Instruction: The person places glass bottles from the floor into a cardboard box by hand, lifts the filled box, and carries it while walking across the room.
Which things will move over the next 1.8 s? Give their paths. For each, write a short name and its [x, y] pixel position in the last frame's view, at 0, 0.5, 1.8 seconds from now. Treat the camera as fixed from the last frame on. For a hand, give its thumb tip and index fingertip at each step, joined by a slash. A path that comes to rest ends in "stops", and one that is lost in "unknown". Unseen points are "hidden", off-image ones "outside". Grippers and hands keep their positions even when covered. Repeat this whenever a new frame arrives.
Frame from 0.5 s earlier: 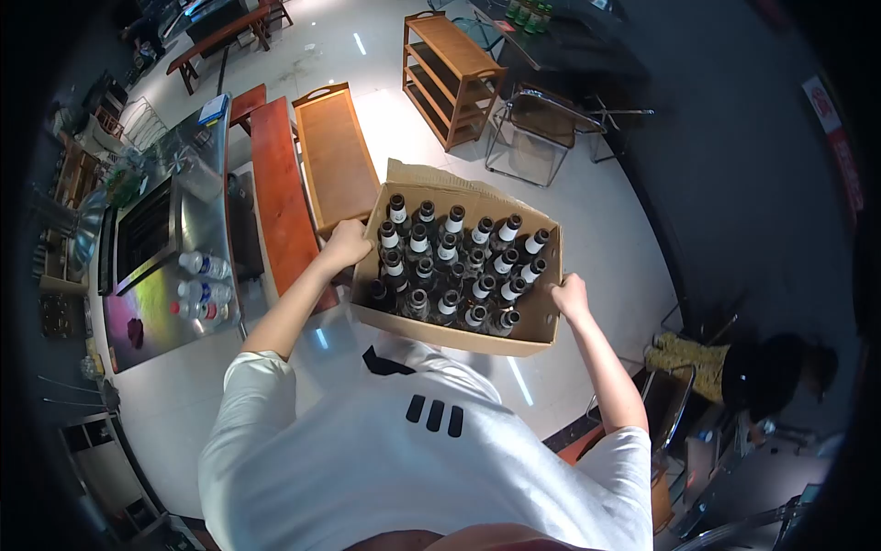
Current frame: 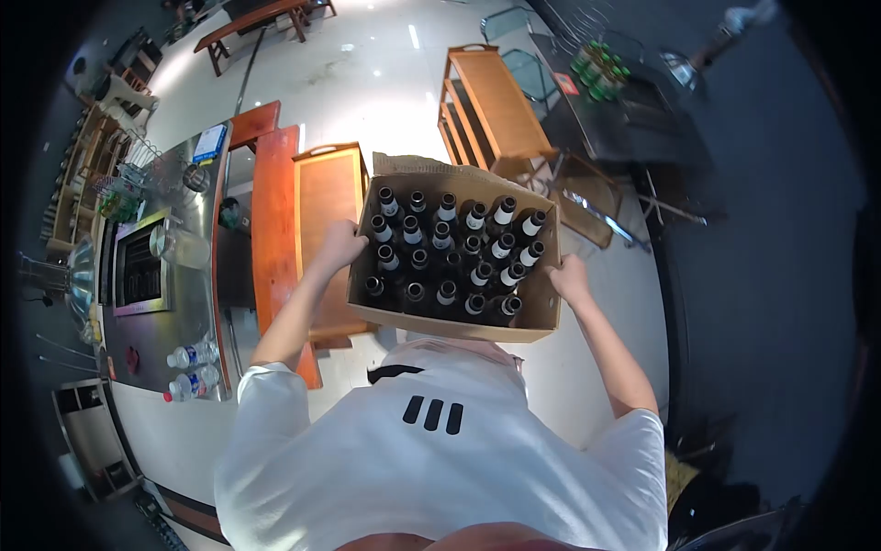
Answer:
cardboard box of glass bottles: [454, 252] [417, 98] outside
left hand: [362, 243]/[353, 244] [342, 106]/[334, 111] outside
right hand: [544, 274]/[552, 272] [491, 91]/[500, 93] outside

